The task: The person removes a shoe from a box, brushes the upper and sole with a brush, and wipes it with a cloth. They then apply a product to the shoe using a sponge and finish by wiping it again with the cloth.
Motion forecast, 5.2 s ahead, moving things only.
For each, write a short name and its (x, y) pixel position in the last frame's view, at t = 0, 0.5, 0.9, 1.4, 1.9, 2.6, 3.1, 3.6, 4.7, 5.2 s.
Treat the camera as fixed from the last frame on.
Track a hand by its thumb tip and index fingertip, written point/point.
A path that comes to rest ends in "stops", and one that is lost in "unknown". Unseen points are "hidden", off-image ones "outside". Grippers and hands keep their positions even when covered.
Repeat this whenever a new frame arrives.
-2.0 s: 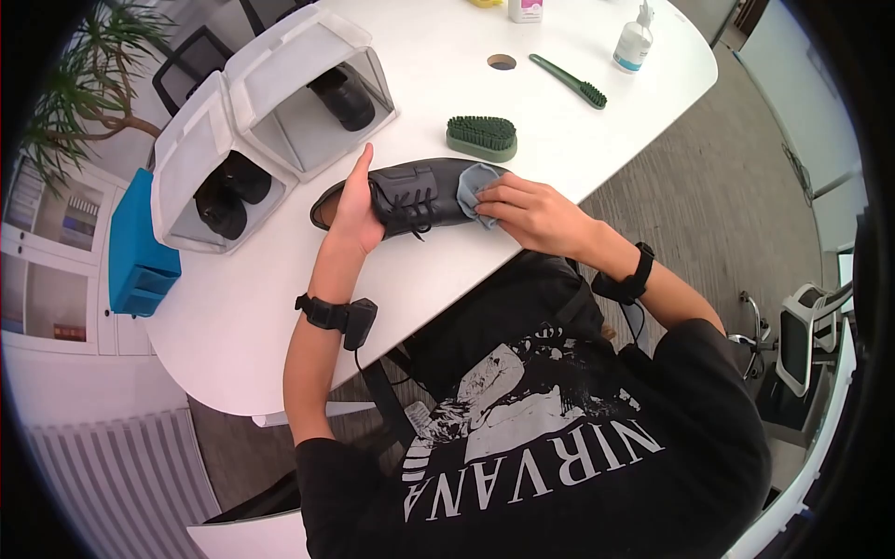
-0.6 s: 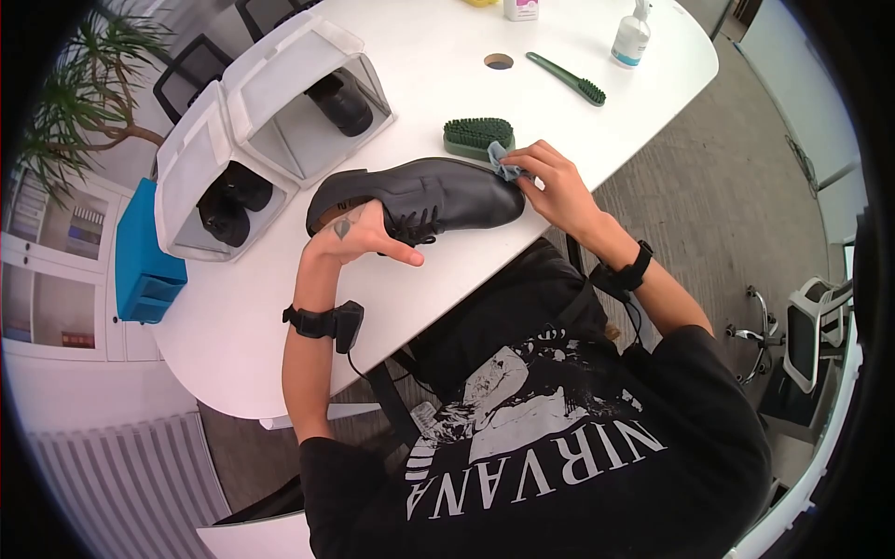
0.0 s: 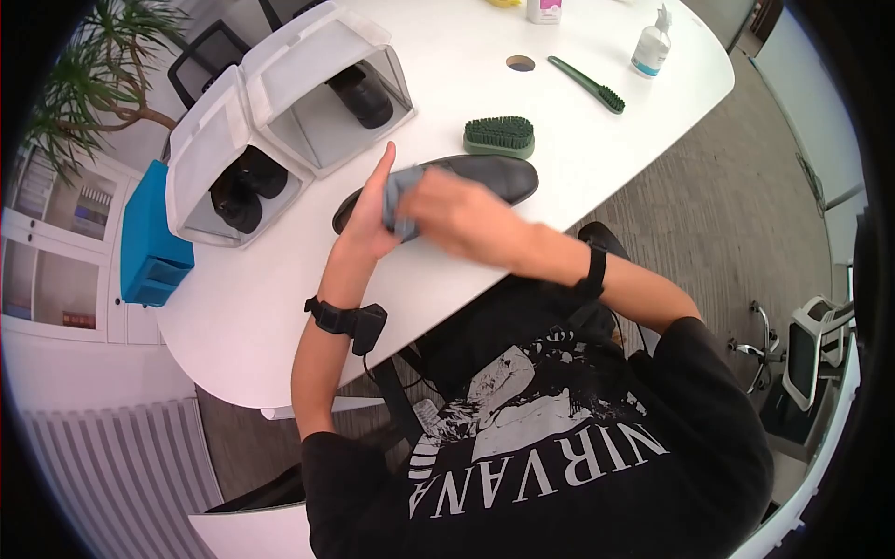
black leather lace-up shoe: (447, 172) (429, 191) (430, 192) (440, 193) (435, 191) (436, 210) (440, 211) (443, 185) (441, 182) (440, 191)
blue-grey cloth: (401, 200) (481, 178) (468, 141) (447, 125) (442, 127) (417, 163) (419, 170) (423, 244) (401, 283) (460, 140)
left hand: (384, 148)/(433, 174) (456, 203)/(449, 213) (416, 165)/(435, 182) (415, 163)/(436, 169) (394, 149)/(432, 160) (384, 147)/(433, 161) (381, 146)/(438, 162) (374, 143)/(438, 150) (374, 144)/(440, 149) (382, 146)/(445, 151)
right hand: (427, 228)/(405, 212) (503, 194)/(487, 177) (494, 157)/(476, 134) (472, 140)/(452, 123) (468, 143)/(448, 126) (451, 188)/(424, 174) (458, 189)/(430, 180) (460, 272)/(432, 269) (436, 306)/(413, 299) (487, 164)/(464, 147)

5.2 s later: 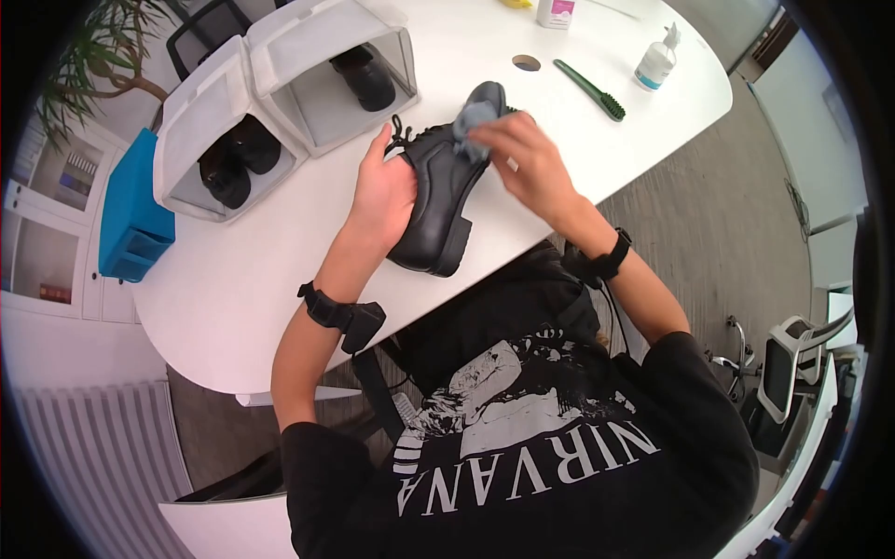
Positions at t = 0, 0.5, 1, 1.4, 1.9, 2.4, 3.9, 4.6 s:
black leather lace-up shoe: (446, 177) (447, 163) (452, 152) (451, 152) (447, 156) (445, 163) stops
blue-grey cloth: (473, 129) (447, 170) (422, 169) (422, 170) (401, 201) (396, 224) (409, 217) (448, 183)
left hand: (393, 125)/(453, 138) (388, 122)/(450, 135) (374, 125)/(435, 145) (374, 122)/(432, 146) (378, 124)/(441, 147) (370, 120)/(451, 140) (382, 118)/(456, 135) (380, 118)/(453, 132)
right hand: (496, 155)/(477, 135) (472, 203)/(448, 189) (446, 202)/(423, 187) (444, 198)/(423, 183) (423, 226)/(398, 214) (425, 239)/(403, 230) (440, 261)/(418, 241) (474, 203)/(451, 189)

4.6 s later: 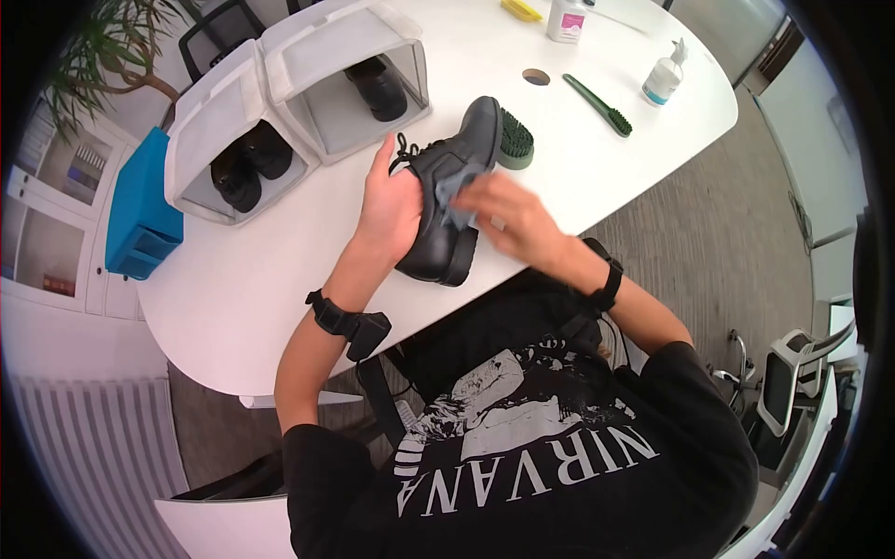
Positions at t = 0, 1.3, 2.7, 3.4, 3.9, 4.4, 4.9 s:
black leather lace-up shoe: (450, 179) (413, 222) stops
blue-grey cloth: (456, 197) (453, 198) (446, 240) (459, 190) (469, 228) (476, 225) (477, 225)
left hand: (392, 132)/(462, 148) (391, 250)/(378, 236) (400, 241)/(396, 223) (403, 240)/(401, 225) (401, 238)/(395, 221) (404, 240)/(397, 224) (407, 240)/(402, 221)
right hand: (481, 218)/(459, 204) (477, 217)/(456, 204) (459, 240)/(443, 232) (482, 199)/(465, 190) (497, 235)/(475, 230) stops

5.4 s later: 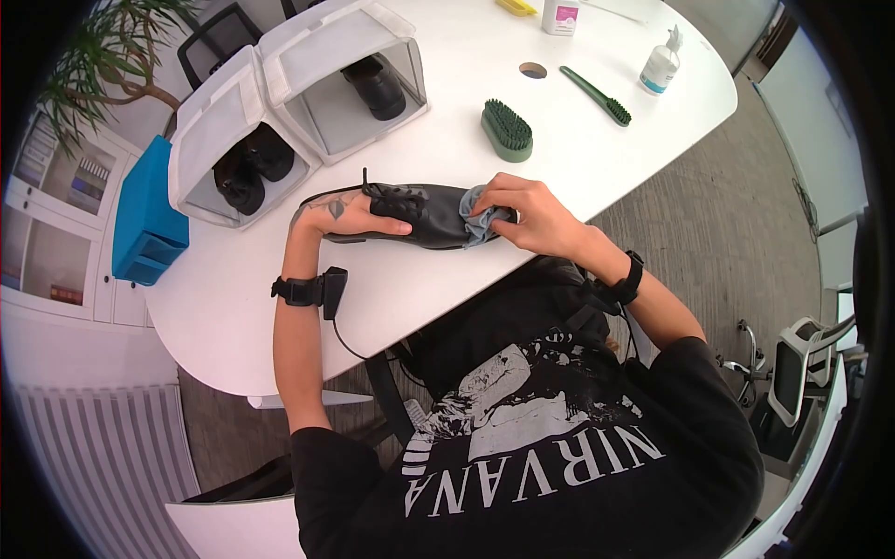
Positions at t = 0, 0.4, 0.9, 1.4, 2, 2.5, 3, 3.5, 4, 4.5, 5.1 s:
black leather lace-up shoe: (413, 215) (411, 213) (411, 211) (413, 213) (412, 212) (412, 211) (413, 211) (413, 180) (400, 177) (395, 160) (394, 166)
blue-grey cloth: (478, 217) (451, 226) (449, 218) (485, 213) (467, 199) (455, 206) (493, 213) (451, 178) (426, 138) (378, 203) (368, 227)
left hand: (410, 235)/(403, 217) (405, 228)/(397, 214) (406, 232)/(395, 217) (403, 231)/(398, 216) (407, 229)/(404, 212) (406, 229)/(403, 215) (408, 228)/(403, 216) (410, 160)/(412, 165) (373, 149)/(395, 145) (358, 155)/(399, 168) (354, 152)/(394, 154)
right hand: (498, 224)/(478, 214) (471, 264)/(456, 255) (459, 256)/(447, 250) (505, 240)/(488, 230) (488, 199)/(470, 186) (476, 211)/(455, 204) (514, 218)/(496, 209) (474, 200)/(456, 188) (452, 154)/(433, 135) (405, 219)/(387, 217) (399, 242)/(375, 243)

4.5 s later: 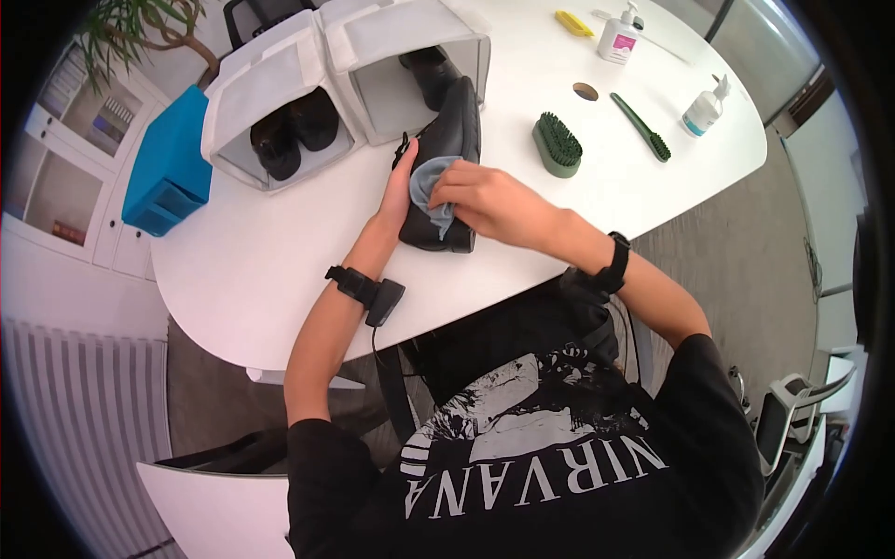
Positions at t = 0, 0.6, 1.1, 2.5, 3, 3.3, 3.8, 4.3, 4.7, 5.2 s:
black leather lace-up shoe: (449, 151) (445, 158) (446, 155) (443, 161) (446, 152) (446, 146) (444, 167) (451, 189) (445, 194) (448, 160)
blue-grey cloth: (434, 190) (420, 212) (418, 203) (410, 249) (419, 199) (419, 189) (429, 257) (431, 167) (422, 180) (415, 229)
left hand: (413, 139)/(452, 160) (408, 135)/(446, 145) (406, 134)/(454, 154) (403, 130)/(444, 138) (403, 137)/(440, 162) (410, 142)/(443, 159) (411, 134)/(453, 142) (412, 140)/(447, 155) (405, 146)/(450, 169) (408, 137)/(454, 166)
right hand: (458, 211)/(441, 205) (447, 232)/(424, 229) (446, 219)/(425, 212) (441, 268)/(419, 264) (437, 224)/(417, 214) (444, 201)/(419, 191) (453, 278)/(439, 271) (462, 184)/(441, 172) (449, 208)/(429, 203) (452, 243)/(428, 237)

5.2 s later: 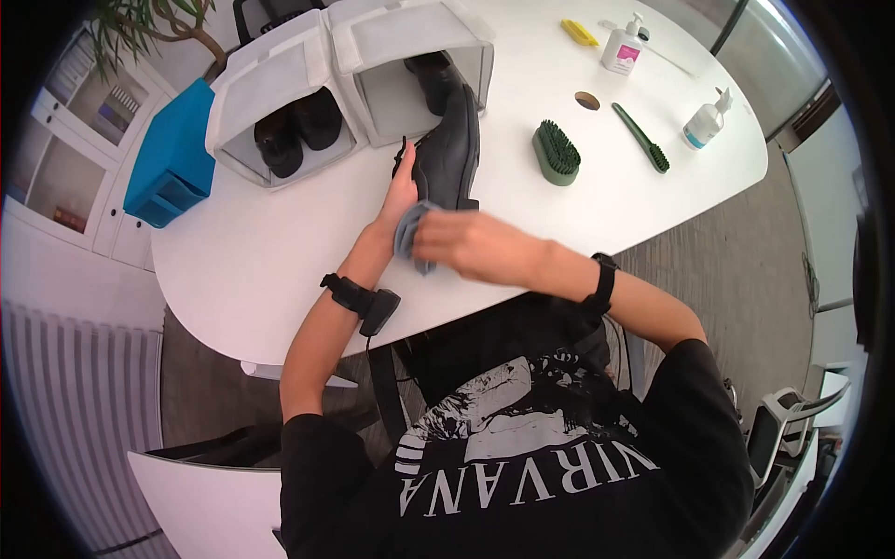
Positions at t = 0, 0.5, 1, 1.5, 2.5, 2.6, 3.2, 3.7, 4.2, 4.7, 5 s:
blue-grey cloth: (413, 232) (438, 190) (496, 193) stops
green oval scrub brush: (555, 152) (555, 152) (555, 152) (546, 152) (535, 162) stops
left hand: (409, 141)/(453, 171) (409, 143)/(450, 155) (411, 141)/(451, 149) stops
right hand: (447, 247)/(424, 241) (467, 202)/(446, 196) (527, 211)/(502, 194) (541, 162)/(555, 146) (542, 164)/(537, 126) (546, 169)/(541, 133) (542, 183)/(554, 160) (542, 184)/(552, 158) (537, 181)/(555, 155) stops

